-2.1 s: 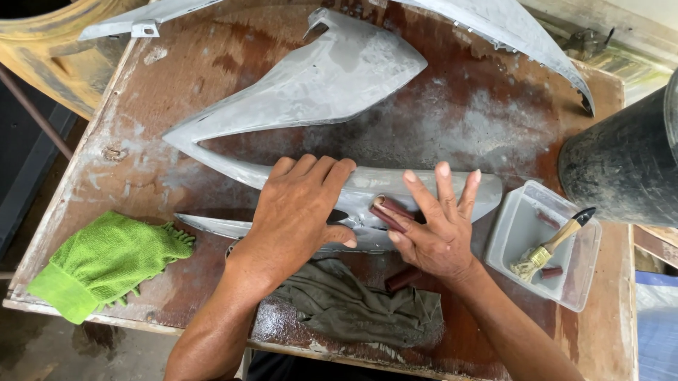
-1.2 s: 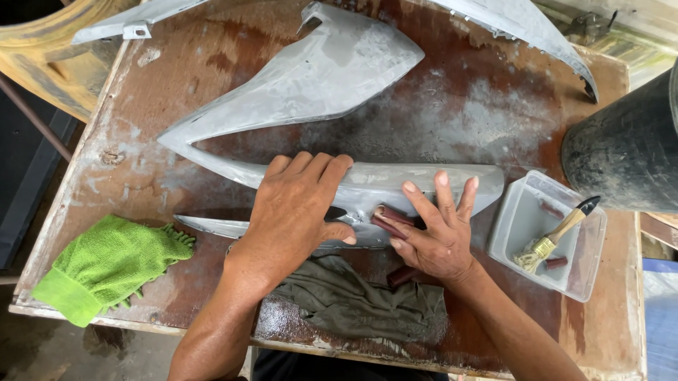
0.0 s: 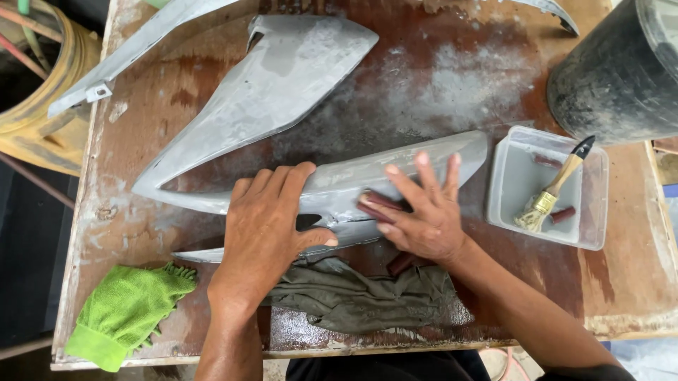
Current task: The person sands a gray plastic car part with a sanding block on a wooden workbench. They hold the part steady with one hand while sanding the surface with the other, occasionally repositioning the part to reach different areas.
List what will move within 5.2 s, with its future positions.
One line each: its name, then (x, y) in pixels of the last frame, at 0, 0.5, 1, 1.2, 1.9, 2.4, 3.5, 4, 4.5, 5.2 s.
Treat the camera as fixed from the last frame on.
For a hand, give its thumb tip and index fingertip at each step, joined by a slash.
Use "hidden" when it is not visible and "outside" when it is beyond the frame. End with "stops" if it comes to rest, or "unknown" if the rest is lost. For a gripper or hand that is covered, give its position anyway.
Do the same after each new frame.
gray zigzag plastic fairing panel: (323, 186) (324, 184) (324, 185) (324, 184) (330, 184) (330, 179) (337, 179) (335, 184) (334, 189) (317, 186)
maroon sandpaper sanding block: (379, 206) (390, 198) (377, 198) (392, 196) (430, 192) (401, 210) (358, 216) (345, 214) (337, 215) (362, 208)
left hand: (334, 247)/(309, 167) (340, 243)/(310, 165) (343, 245)/(309, 166) (341, 245)/(308, 166) (339, 244)/(320, 163) (329, 240)/(321, 155) (329, 247)/(319, 163) (329, 248)/(322, 165) (332, 249)/(323, 168) (181, 151)/(164, 129)
right hand: (378, 222)/(365, 195) (387, 213)/(376, 187) (375, 212)/(364, 188) (388, 210)/(377, 183) (421, 203)/(418, 178) (399, 221)/(389, 199) (359, 229)/(346, 216) (345, 231)/(337, 218) (340, 229)/(333, 218) (364, 225)/(347, 204)

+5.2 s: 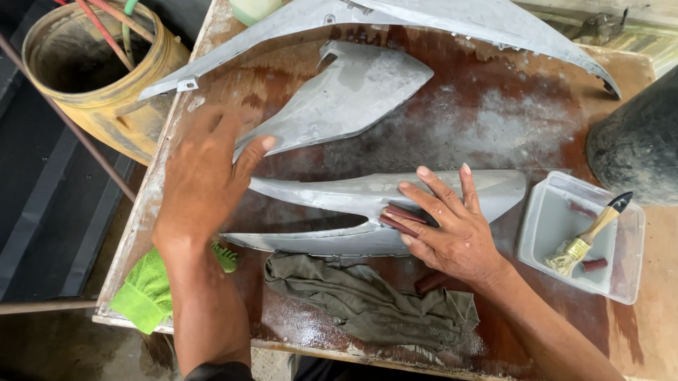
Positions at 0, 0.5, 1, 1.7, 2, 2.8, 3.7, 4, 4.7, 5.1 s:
gray zigzag plastic fairing panel: (366, 192) (353, 193) (343, 198) (333, 192) (343, 197) (322, 194) (376, 201) (401, 193) (350, 198) (370, 197)
maroon sandpaper sanding block: (403, 218) (387, 212) (374, 213) (354, 207) (371, 211) (328, 209) (246, 206) (266, 209) (352, 223) (407, 225)
left hand: (268, 139)/(255, 120) (251, 135)/(247, 144) (260, 148)/(251, 150) (269, 155)/(263, 157) (266, 154)/(262, 141) (263, 164)/(262, 149) (251, 151)/(254, 180) (260, 172)/(264, 163) (263, 184)/(268, 148) (260, 183)/(264, 146)
right hand: (403, 234)/(390, 213) (387, 226)/(374, 207) (380, 228)/(360, 210) (357, 225)/(337, 204) (380, 228)/(361, 209) (339, 225)/(322, 205) (242, 208)/(253, 201) (270, 212)/(275, 204) (361, 226)/(352, 218) (414, 237)/(405, 225)

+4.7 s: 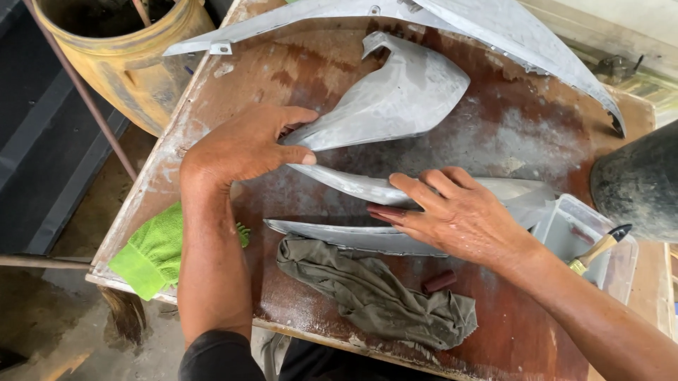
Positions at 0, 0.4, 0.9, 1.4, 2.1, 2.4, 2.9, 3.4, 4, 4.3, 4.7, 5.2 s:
gray zigzag plastic fairing panel: (379, 190) (400, 192) (404, 193) (405, 193) (398, 191) (396, 190) (392, 191) (398, 192) (380, 189) (395, 189) stops
maroon sandpaper sanding block: (388, 213) (437, 225) (448, 224) (432, 223) (410, 216) (406, 215) (401, 217) (422, 221) (379, 209) (413, 212) (415, 214) (435, 212)
right hand: (395, 218)/(389, 208) (443, 237)/(434, 225) (452, 233)/(441, 221) (433, 233)/(434, 222) (413, 225)/(402, 212) (406, 224)/(398, 212) (402, 224)/(391, 212) (423, 233)/(417, 218) (390, 217)/(378, 203) (426, 226)/(396, 206) (423, 227)/(395, 206) (443, 225)/(417, 202)

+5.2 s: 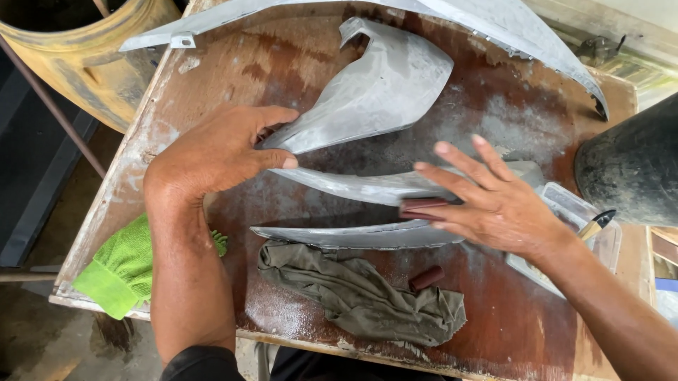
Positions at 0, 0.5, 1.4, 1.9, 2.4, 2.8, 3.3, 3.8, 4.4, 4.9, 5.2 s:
maroon sandpaper sanding block: (423, 208) (430, 219) (404, 229) (443, 227) (445, 225) (454, 221) (430, 224) (393, 230) (316, 239) (295, 238) (396, 247)
left hand: (283, 166)/(290, 115) (285, 163)/(292, 115) (286, 164)/(290, 116) (288, 164)/(291, 115) (287, 161)/(295, 114) (291, 162)/(297, 113) (289, 162)/(296, 115) (291, 161)/(299, 114) stops
right hand: (431, 221)/(404, 199) (437, 233)/(418, 212) (402, 239)/(389, 218) (441, 237)/(435, 216) (444, 240)/(430, 219) (454, 234)/(444, 223) (429, 236)/(417, 221) (391, 242)/(386, 219) (318, 249)/(308, 223) (297, 254)/(288, 226) (392, 260)/(393, 249)

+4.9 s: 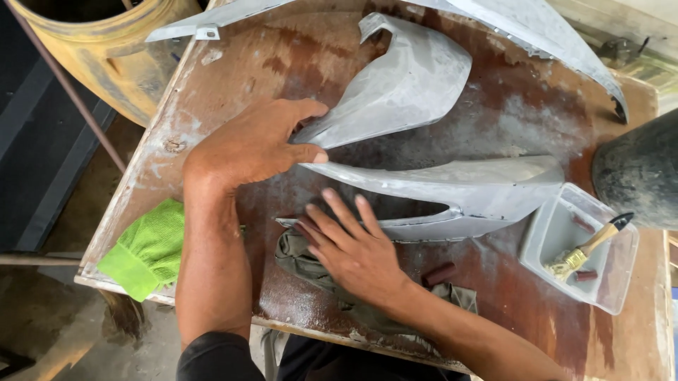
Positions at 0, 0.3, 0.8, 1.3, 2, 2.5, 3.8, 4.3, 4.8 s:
gray zigzag plastic fairing panel: (406, 184) (404, 183) (438, 178) (434, 175) (432, 178) (429, 180) (413, 175) (413, 175) (450, 178)
maroon sandpaper sanding block: (309, 231) (409, 241) (452, 229) (473, 221) (481, 220) (476, 221) hidden hidden (523, 220)
left hand: (309, 157)/(321, 113) (313, 155)/(319, 108) (448, 188)/(448, 165) (440, 197)/(453, 163) (442, 199)/(456, 163) (437, 200)/(453, 165) (562, 292)/(516, 280) (544, 269)/(542, 257) (499, 187)/(490, 162)
right hand: (311, 247)/(303, 219) (405, 254)/(406, 242) (446, 243)/(447, 218) (464, 230)/(464, 207) (474, 226)/(473, 209) (469, 233)/(465, 212) (550, 261)/(553, 240) (548, 248)/(550, 240) (495, 232)/(529, 204)

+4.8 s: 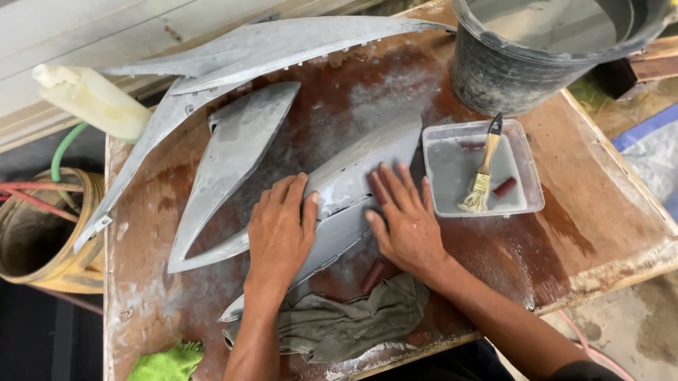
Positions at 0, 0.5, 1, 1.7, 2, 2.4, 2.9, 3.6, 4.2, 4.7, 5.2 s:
gray zigzag plastic fairing panel: (320, 193) (310, 195) (299, 218) (305, 232) (321, 234) (328, 237) (329, 245) (333, 247) (336, 245) stops
maroon sandpaper sanding block: (379, 187) (386, 176) (379, 177) (373, 186) (363, 199) (399, 181) (397, 180) (395, 184) (379, 180) (394, 167) (390, 173)
left hand: (314, 195)/(305, 176) (325, 205)/(299, 183) (320, 222)/(281, 207) (324, 254)/(290, 212) (346, 244)/(309, 205) (346, 251)/(313, 207) (348, 256)/(315, 211) stops
right hand: (369, 213)/(371, 173) (372, 200)/(380, 160) (371, 202)/(373, 167) (372, 200)/(368, 177) (363, 218)/(355, 193) (393, 198)/(392, 176) (395, 195)/(391, 176) (394, 197)/(390, 181) (380, 193)/(373, 181) (399, 172)/(408, 181) (402, 169)/(420, 179)

